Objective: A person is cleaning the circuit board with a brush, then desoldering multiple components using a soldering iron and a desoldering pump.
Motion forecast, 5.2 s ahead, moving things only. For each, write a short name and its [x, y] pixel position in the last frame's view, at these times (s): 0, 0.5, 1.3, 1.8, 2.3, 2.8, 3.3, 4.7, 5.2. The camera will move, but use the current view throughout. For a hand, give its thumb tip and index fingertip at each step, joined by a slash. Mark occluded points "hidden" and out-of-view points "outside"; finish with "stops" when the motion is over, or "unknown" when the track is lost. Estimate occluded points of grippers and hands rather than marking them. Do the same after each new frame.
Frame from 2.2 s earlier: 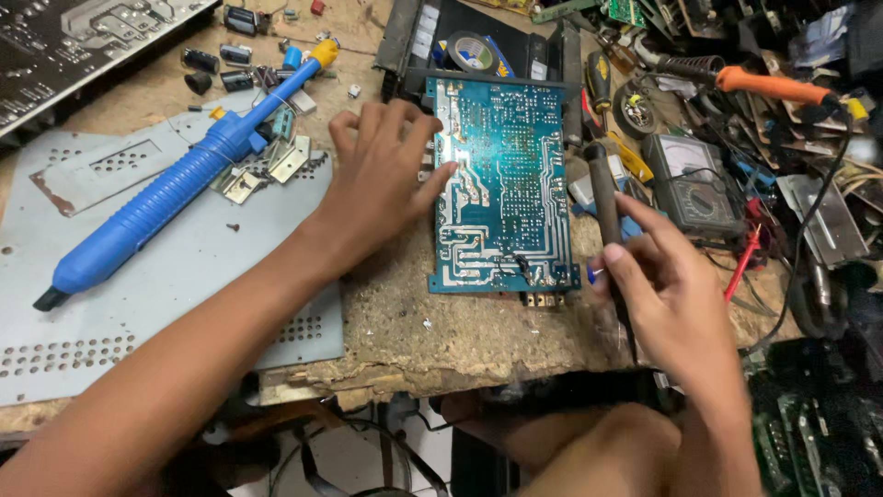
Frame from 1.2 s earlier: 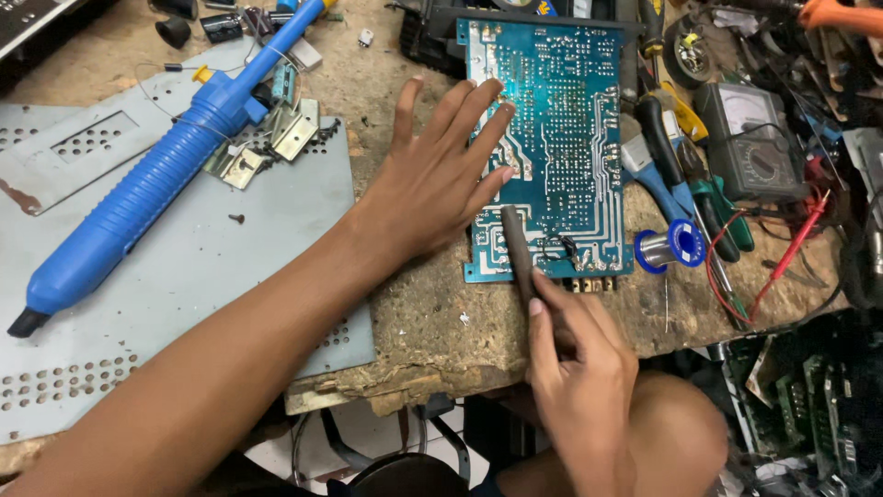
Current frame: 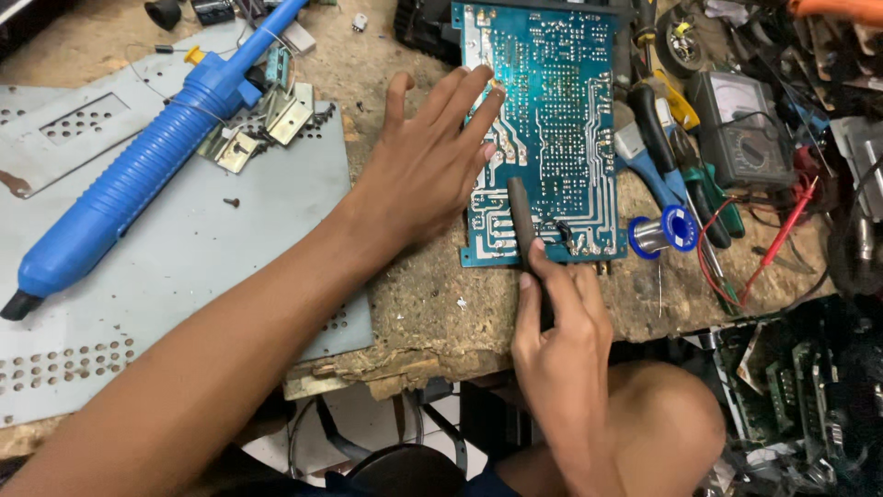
teal circuit board: [539, 135] [539, 135] [539, 135] [539, 135] [548, 126] [558, 177] [554, 171] [552, 167] [559, 161]
flat metal file: [530, 257] [532, 285] [525, 246] [532, 276] [535, 269] [570, 352] [565, 318] [559, 299] [570, 298]
left hand: [492, 149]/[500, 89] [486, 146]/[481, 83] [483, 146]/[478, 87] [482, 139]/[481, 79] [484, 143]/[485, 69] [529, 221]/[503, 127] [523, 227]/[503, 123] [526, 223]/[505, 137] [526, 220]/[506, 129]
right hand: [530, 281]/[530, 251] [535, 315]/[535, 278] [526, 271]/[526, 239] [529, 308]/[541, 268] [546, 322]/[552, 270] [588, 412]/[593, 377] [591, 374]/[584, 348] [581, 351]/[574, 329] [592, 355]/[584, 330]

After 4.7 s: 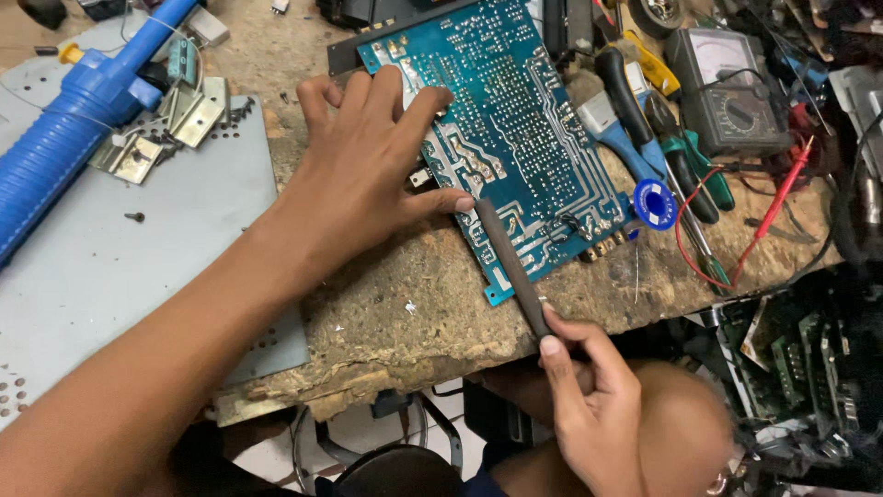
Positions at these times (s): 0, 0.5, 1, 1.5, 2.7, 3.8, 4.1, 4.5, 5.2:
teal circuit board: [494, 144] [498, 137] [510, 140] [510, 149] [497, 162] [501, 133] [508, 101] [506, 137] [498, 137]
flat metal file: [524, 290] [531, 290] [531, 288] [542, 305] [540, 329] [541, 287] [554, 287] [546, 296] [543, 293]
left hand: [475, 210]/[437, 114] [473, 206]/[437, 104] [477, 208]/[442, 98] [477, 198]/[430, 104] [475, 230]/[400, 136] [469, 198]/[405, 118] [471, 186]/[400, 102] [472, 209]/[407, 154] [470, 206]/[409, 194]
right hand: [549, 346]/[543, 321] [556, 352]/[549, 324] [557, 351]/[547, 323] [568, 364]/[558, 333] [564, 381]/[551, 341] [574, 348]/[560, 310] [589, 347]/[576, 311] [576, 358]/[564, 322] [575, 352]/[563, 318]

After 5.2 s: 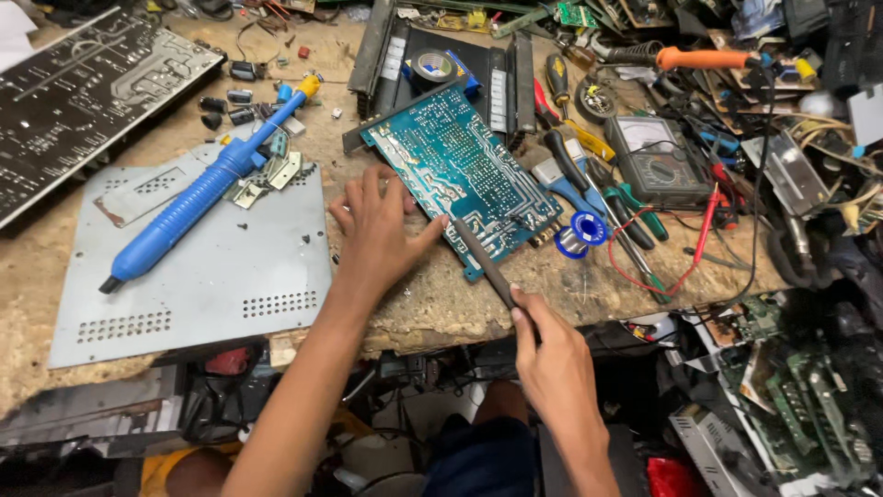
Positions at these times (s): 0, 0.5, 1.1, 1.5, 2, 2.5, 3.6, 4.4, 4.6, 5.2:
flat metal file: [494, 276] [503, 287] [523, 310] [490, 281] [484, 300] [492, 312] [494, 281] [496, 283] [493, 274] [497, 285]
left hand: [444, 220]/[405, 212] [444, 217]/[404, 202] [444, 219]/[405, 208] [419, 207]/[406, 204] [404, 209]/[415, 196] [430, 197]/[402, 202] [447, 209]/[415, 199] [444, 208]/[431, 190] stops
right hand: [517, 316]/[511, 296] [526, 330]/[519, 307] [538, 356]/[539, 326] [505, 330]/[497, 300] [499, 353]/[495, 321] [504, 367]/[502, 332] [502, 330]/[499, 299] [504, 332]/[502, 300] [502, 321]/[499, 291] [508, 335]/[505, 301]

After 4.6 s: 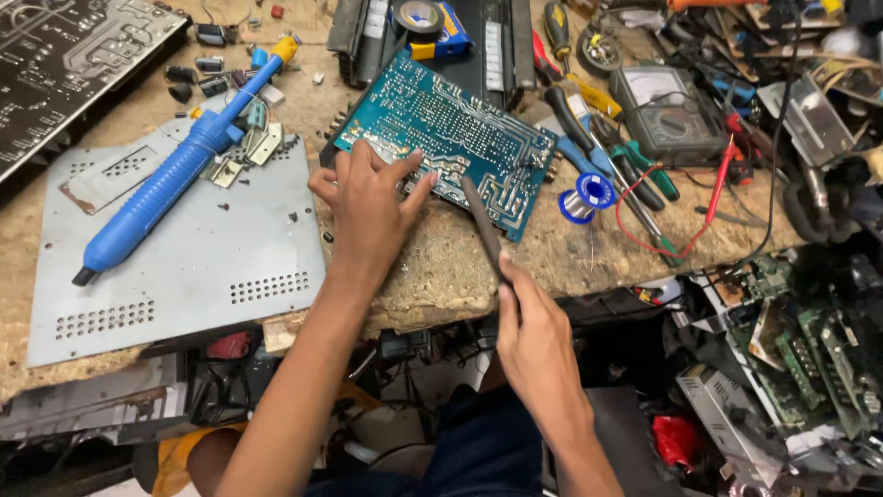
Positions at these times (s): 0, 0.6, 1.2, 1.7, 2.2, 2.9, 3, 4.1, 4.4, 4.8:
teal circuit board: [447, 144] [446, 139] [449, 139] [453, 149] [470, 167] [459, 155] [456, 157] [435, 152] [428, 156] [431, 162]
flat metal file: [493, 246] [497, 258] [498, 261] [508, 266] [528, 295] [494, 270] [503, 282] [489, 267] [488, 274] [481, 270]
left hand: [434, 180]/[420, 157] [436, 181]/[419, 159] [433, 178]/[421, 159] [434, 186]/[419, 158] [406, 212]/[370, 169] [417, 210]/[371, 172] [415, 211]/[370, 170] [432, 226]/[362, 177] [427, 228]/[357, 180] [428, 231]/[355, 182]
right hand: [505, 296]/[500, 263] [511, 310]/[507, 274] [512, 313]/[507, 283] [543, 318]/[528, 287] [556, 347]/[553, 313] [531, 314]/[520, 284] [535, 321]/[526, 294] [512, 307]/[507, 281] [511, 319]/[506, 292] [500, 312]/[494, 286]

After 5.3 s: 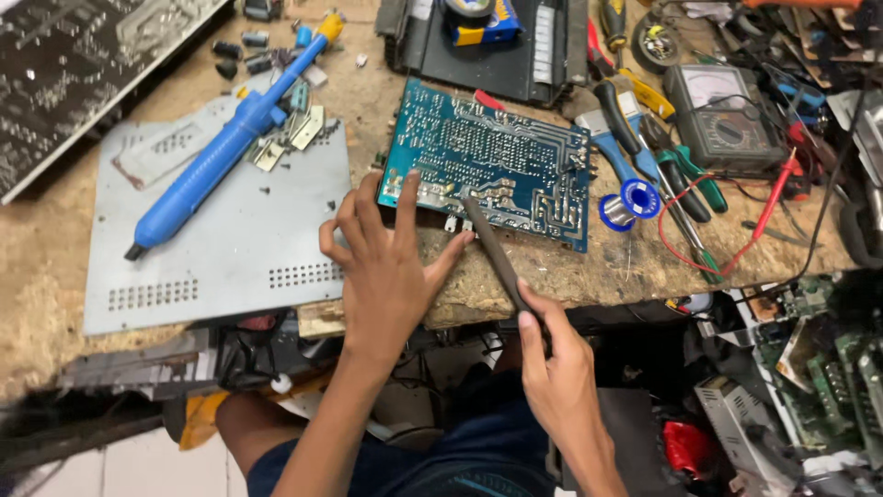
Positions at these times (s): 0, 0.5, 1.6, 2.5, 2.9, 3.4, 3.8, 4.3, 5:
teal circuit board: [487, 163] [485, 160] [477, 160] [462, 164] [466, 171] [475, 163] [476, 163] stops
flat metal file: [504, 268] [572, 272] outside [840, 198] stops
yellow and black pliers: [628, 94] [628, 94] [628, 94] [628, 94] [628, 94] [628, 94] [624, 88] [722, 36] [721, 345]
left hand: [470, 235]/[410, 178] [471, 241]/[413, 172] [478, 241]/[423, 188] [468, 236]/[430, 180] [479, 231]/[433, 185] [476, 237]/[424, 182] [472, 240]/[410, 179] [469, 243]/[409, 194] [520, 284]/[501, 279]
right hand: [527, 318]/[519, 289] [605, 330]/[598, 298] outside [854, 220]/[840, 212] [747, 189]/[734, 183] [658, 180]/[646, 164] [620, 123]/[627, 122] [756, 79]/[749, 77] [744, 383]/[731, 346]

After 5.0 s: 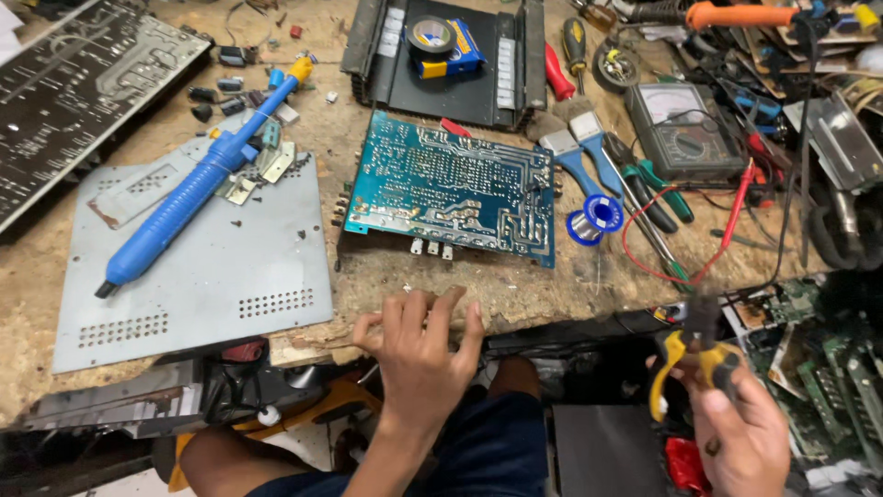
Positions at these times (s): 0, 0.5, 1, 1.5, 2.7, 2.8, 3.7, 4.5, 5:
yellow and black pliers: [694, 356] [614, 362] [567, 366] [546, 368] [515, 286] [513, 287] [496, 294] [513, 313] [514, 268]
left hand: [476, 303]/[459, 298] [468, 280]/[440, 269] [465, 260]/[438, 267] [458, 263]/[436, 274] [451, 270]/[433, 280] [452, 276]/[431, 282] [439, 274]/[426, 278] [438, 269]/[429, 267] [426, 271]/[421, 266]
right hand: [711, 392]/[699, 356] [625, 398]/[633, 408] [575, 407]/[586, 413] [551, 420]/[562, 427] [501, 332]/[524, 337] [497, 335]/[522, 340] [471, 336]/[490, 334] [487, 355]/[503, 350] [493, 314]/[508, 300]

